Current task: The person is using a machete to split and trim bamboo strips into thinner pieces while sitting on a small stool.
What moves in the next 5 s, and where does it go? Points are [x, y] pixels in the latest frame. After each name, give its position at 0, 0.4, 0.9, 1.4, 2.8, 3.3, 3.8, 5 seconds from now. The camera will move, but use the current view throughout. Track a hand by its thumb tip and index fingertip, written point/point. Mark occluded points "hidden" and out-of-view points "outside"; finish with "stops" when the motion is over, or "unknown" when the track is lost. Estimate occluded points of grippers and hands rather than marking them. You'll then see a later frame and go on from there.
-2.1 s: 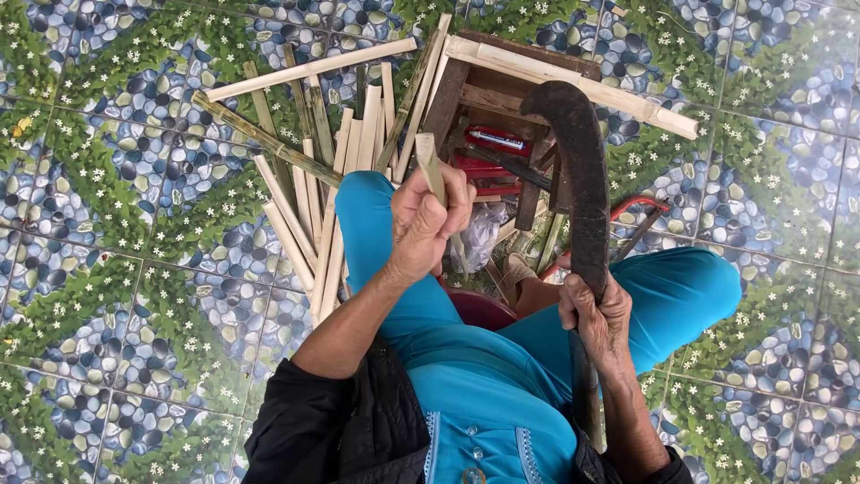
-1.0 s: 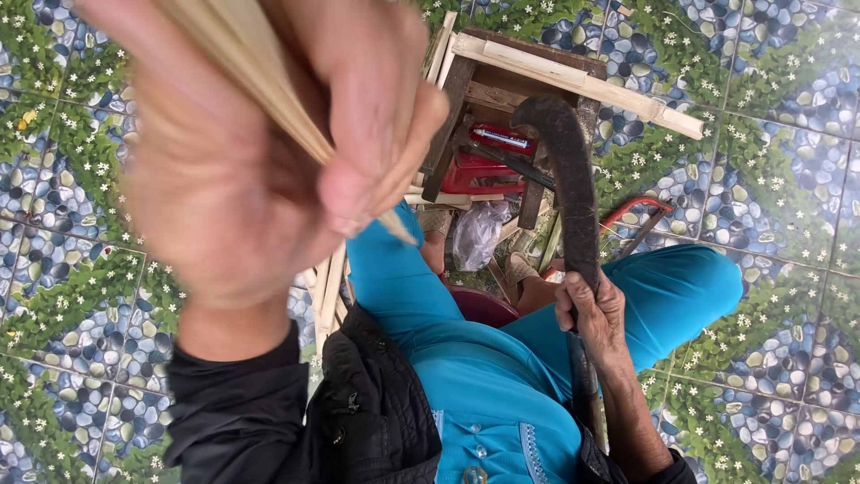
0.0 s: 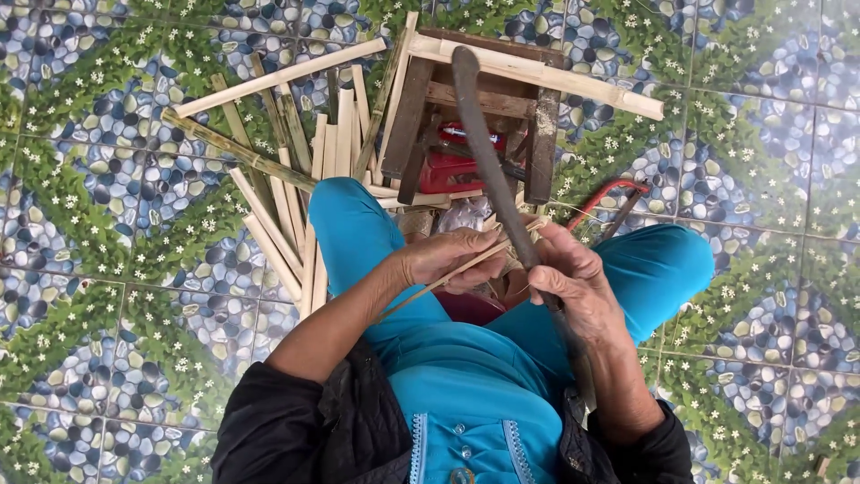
curved machete with wooden handle: [528, 255] [575, 222] [502, 271] [508, 266] [588, 205] [529, 261] [549, 238] [564, 253]
long pale bamboo strip: [450, 276] [441, 263] [486, 227] [496, 219] [476, 246] [473, 245] [476, 240] [461, 265]
left hand: [489, 228]/[496, 277] [429, 274]/[419, 296] [441, 265]/[434, 282] [452, 260]/[449, 274] [449, 275]/[453, 277] [455, 271]/[463, 269] [453, 271]/[463, 266] [459, 288]/[475, 278]
right hand: [528, 275]/[529, 225] [570, 230]/[574, 194] [483, 285]/[498, 233] [492, 277]/[508, 227] [584, 222]/[595, 189] [510, 274]/[526, 233] [534, 257]/[551, 219] [531, 261]/[598, 184]

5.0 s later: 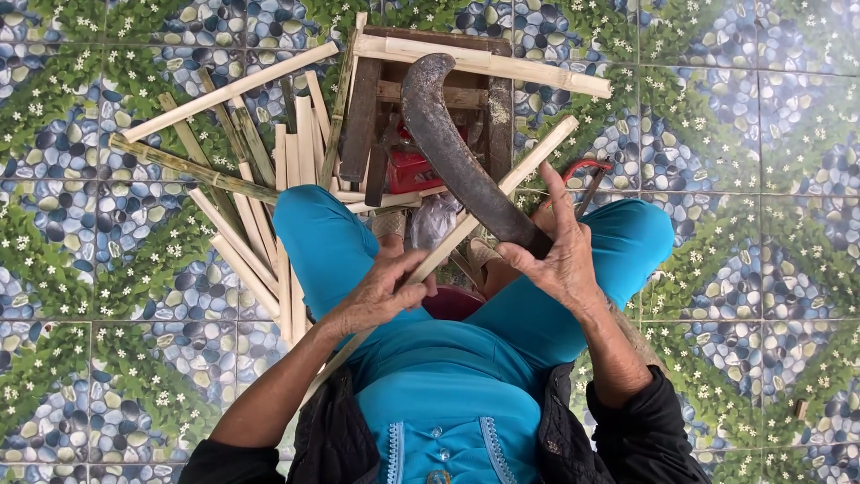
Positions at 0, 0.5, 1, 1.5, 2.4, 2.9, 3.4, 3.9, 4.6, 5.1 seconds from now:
curved machete with wooden handle: [528, 239] [516, 231] [539, 208] [549, 200] [512, 217] [494, 237] [498, 230] [486, 239] [509, 233] [525, 213]
long pale bamboo strip: [430, 263] [421, 254] [420, 256] [416, 257] [406, 259] [401, 261] [400, 273] [398, 270] [407, 278] [397, 291]
left hand: [430, 286]/[445, 275] [423, 257]/[418, 273] [420, 266]/[412, 287] [421, 266]/[408, 283] [412, 271]/[404, 279] [403, 275]/[404, 269] [406, 285]/[398, 298] [399, 289]/[400, 280] [399, 296]/[408, 278] [398, 311]/[405, 290]
right hand: [497, 251]/[551, 167] [492, 249]/[509, 206] [516, 227]/[536, 188] [535, 212]/[552, 176] [492, 235]/[507, 195] [475, 251]/[490, 212] [485, 250]/[498, 210] [472, 253]/[487, 215] [496, 254]/[506, 224] [514, 225]/[529, 195]

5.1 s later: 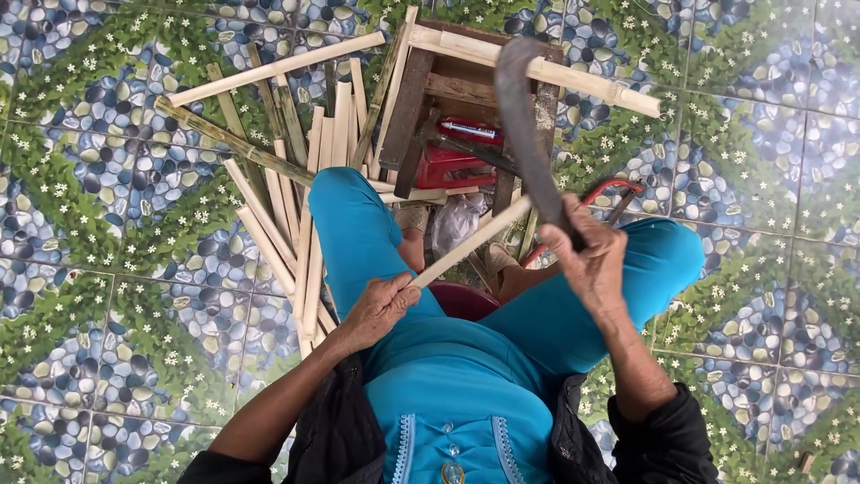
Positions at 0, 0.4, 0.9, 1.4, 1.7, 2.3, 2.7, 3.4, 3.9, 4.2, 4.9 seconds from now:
curved machete with wooden handle: [558, 222] [555, 218] [473, 294] [547, 248] [475, 288] [510, 268] [556, 234] [622, 211] [538, 249] [552, 245] [509, 264]
long pale bamboo strip: [417, 282] [410, 290] [410, 284] [424, 280] [426, 285] [437, 263] [395, 298] [383, 295] [385, 291] [387, 292] [398, 281]
left hand: [415, 302]/[424, 283] [405, 292]/[410, 307] [424, 263]/[418, 299] [415, 275]/[409, 313] [421, 275]/[407, 311] [431, 259]/[432, 280] [421, 284]/[409, 305] [393, 292]/[388, 308] [405, 282]/[402, 284] [409, 283]/[398, 295] [415, 275]/[409, 288]
right hand: [545, 231]/[564, 204] [541, 234]/[560, 209] [465, 309]/[475, 268] [535, 263]/[556, 234] [472, 309]/[483, 272] [498, 283]/[517, 248] [539, 238]/[560, 209] [610, 214]/[625, 193] [518, 255]/[541, 226] [535, 253]/[552, 230] [495, 269]/[519, 251]

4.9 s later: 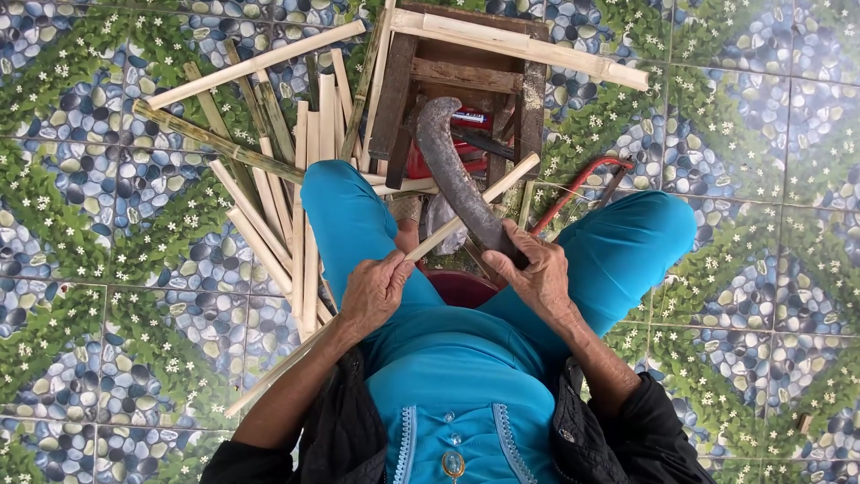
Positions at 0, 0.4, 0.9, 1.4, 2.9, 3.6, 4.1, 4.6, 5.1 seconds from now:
curved machete with wooden handle: [503, 245] [559, 205] [511, 240] [491, 260] [522, 229] [480, 257] [468, 266] stops
long pale bamboo strip: [392, 270] [385, 287] [380, 292] [373, 277] [357, 262] [307, 275] [300, 283] stops
left hand: [409, 262]/[404, 276] [400, 274]/[393, 296] [407, 276]/[394, 296] [406, 259]/[396, 253] [427, 243]/[407, 263] [421, 250]/[409, 249] stops
right hand: [489, 250]/[511, 231] [544, 213]/[565, 188] [494, 251]/[510, 220] [476, 273]/[492, 240] [521, 239]/[518, 211] [469, 269]/[482, 248] [456, 283]/[470, 254] stops

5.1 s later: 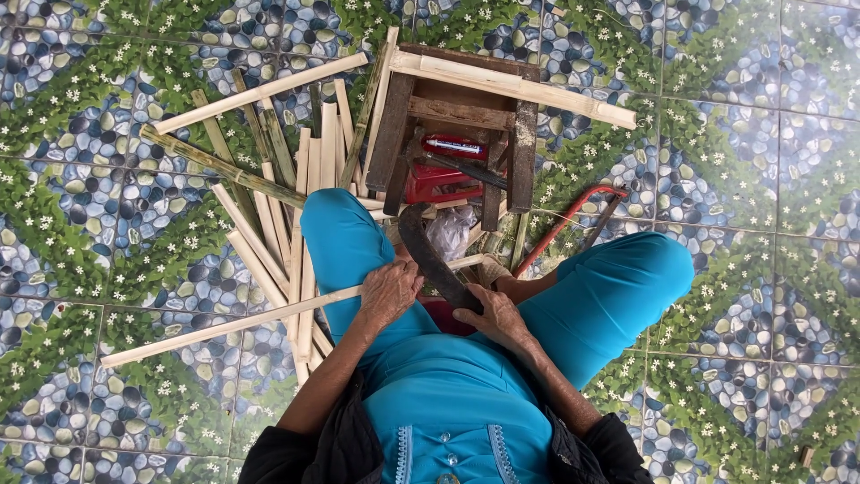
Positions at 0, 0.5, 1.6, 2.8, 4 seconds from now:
curved machete with wooden handle: [462, 297] [464, 299] [503, 266] [483, 225] [492, 243]
long pale bamboo strip: [298, 307] [299, 308] [274, 318] [279, 333] [346, 242]
left hand: [424, 277]/[410, 276] [424, 277]/[409, 278] [424, 278]/[400, 285] [389, 285]/[377, 277] [390, 204]/[379, 223]
right hand: [449, 312]/[465, 285] [450, 313]/[466, 287] [488, 287]/[499, 252] [466, 235]/[477, 217] [523, 75]/[516, 60]

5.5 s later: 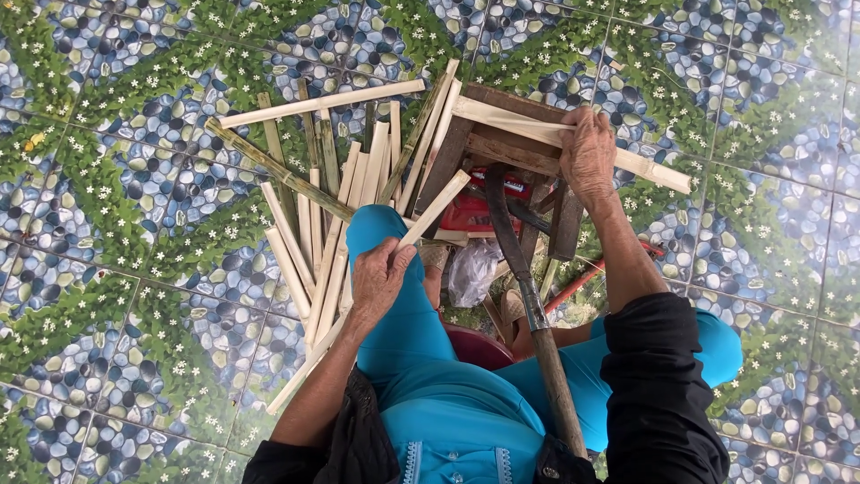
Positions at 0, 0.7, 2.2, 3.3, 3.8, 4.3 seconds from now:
long pale bamboo strip: [374, 280] [407, 236] hidden [585, 209] [599, 200] [600, 193]
short pale bamboo strip: [527, 124] [567, 160] [801, 160] [504, 154] [506, 145] [497, 149]
left hand: [410, 249]/[402, 262] [429, 221]/[426, 229] unknown
right hand: [563, 132]/[571, 125] [567, 196]/[561, 186] [750, 198]/[760, 165] [512, 168]/[511, 146] [536, 175]/[539, 147] [530, 168]/[529, 148]

